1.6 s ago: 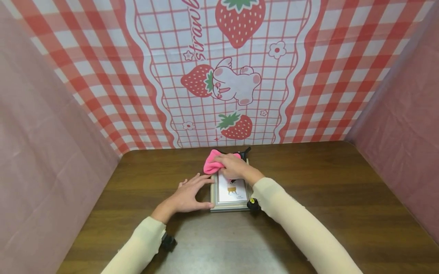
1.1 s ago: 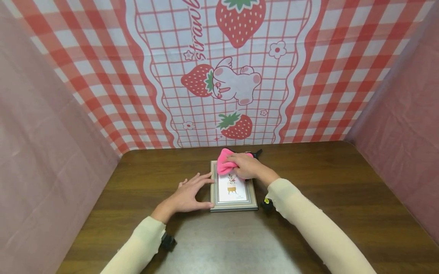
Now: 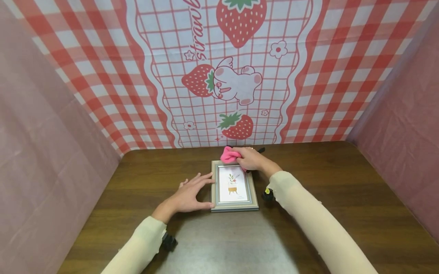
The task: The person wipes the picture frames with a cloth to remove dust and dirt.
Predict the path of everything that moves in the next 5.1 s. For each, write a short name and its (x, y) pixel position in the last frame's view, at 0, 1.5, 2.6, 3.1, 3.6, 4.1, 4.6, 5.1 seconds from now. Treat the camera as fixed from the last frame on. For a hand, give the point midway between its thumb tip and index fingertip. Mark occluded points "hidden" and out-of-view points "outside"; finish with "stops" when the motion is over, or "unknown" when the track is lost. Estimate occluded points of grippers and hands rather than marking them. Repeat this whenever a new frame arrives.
pink cloth with black trim: (232, 155) (214, 158) (226, 158) (234, 156) (230, 156) (217, 159) (215, 158) (223, 158)
right hand: (236, 154) (218, 160) (230, 159) (239, 158) (234, 158) (221, 160) (219, 160) (227, 159)

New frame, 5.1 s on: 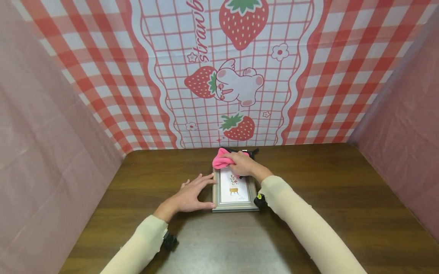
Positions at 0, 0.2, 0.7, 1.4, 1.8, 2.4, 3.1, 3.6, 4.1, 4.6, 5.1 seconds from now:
pink cloth with black trim: (224, 158) (231, 158) (237, 156) (239, 167) (235, 195) (232, 214) (232, 224) (237, 227) stops
right hand: (229, 160) (235, 159) (242, 156) (245, 168) (239, 194) (232, 222) (231, 240) (234, 229) (251, 200) (257, 185) (257, 180)

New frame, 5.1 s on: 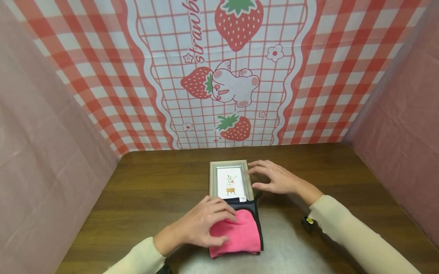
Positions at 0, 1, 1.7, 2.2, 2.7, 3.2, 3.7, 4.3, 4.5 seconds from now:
pink cloth with black trim: (236, 227) (236, 226) (237, 226) (237, 226) (237, 225) (238, 223) (230, 210) (212, 194) (207, 193)
left hand: (237, 229) (242, 246) (241, 238) (242, 236) (243, 234) (241, 231) (233, 215) (214, 196) (209, 195)

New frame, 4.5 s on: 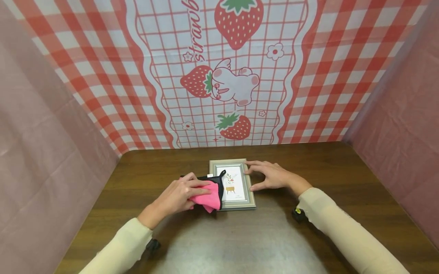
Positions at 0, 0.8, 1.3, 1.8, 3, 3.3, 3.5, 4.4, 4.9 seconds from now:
pink cloth with black trim: (207, 192) (206, 196) (206, 192) (208, 180) (210, 169) (209, 171) (209, 176) (207, 194) (207, 196)
left hand: (209, 195) (209, 204) (210, 199) (211, 187) (212, 174) (212, 176) (212, 180) (211, 203) (211, 204)

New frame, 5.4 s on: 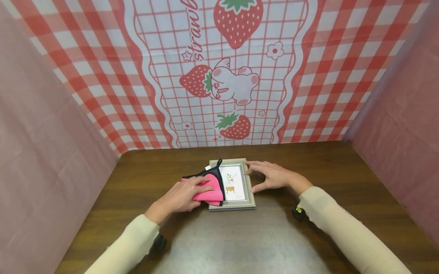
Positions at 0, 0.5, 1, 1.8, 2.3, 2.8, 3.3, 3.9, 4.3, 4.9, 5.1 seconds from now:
pink cloth with black trim: (208, 187) (209, 176) (211, 171) (210, 184) (209, 196) (210, 195) (207, 180) (198, 164) (201, 163) (206, 166) (206, 166)
left hand: (212, 195) (213, 182) (214, 176) (214, 190) (213, 204) (214, 201) (208, 182) (201, 164) (207, 159) (211, 162) (212, 163)

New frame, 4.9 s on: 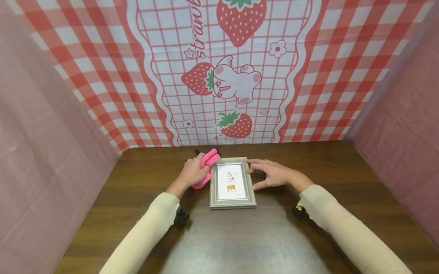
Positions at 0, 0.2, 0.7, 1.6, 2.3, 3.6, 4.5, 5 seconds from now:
pink cloth with black trim: (207, 164) (207, 165) (208, 166) (209, 178) (210, 193) (211, 184) (211, 170) (210, 172)
left hand: (212, 161) (212, 161) (213, 162) (215, 176) (214, 192) (216, 182) (216, 167) (217, 169)

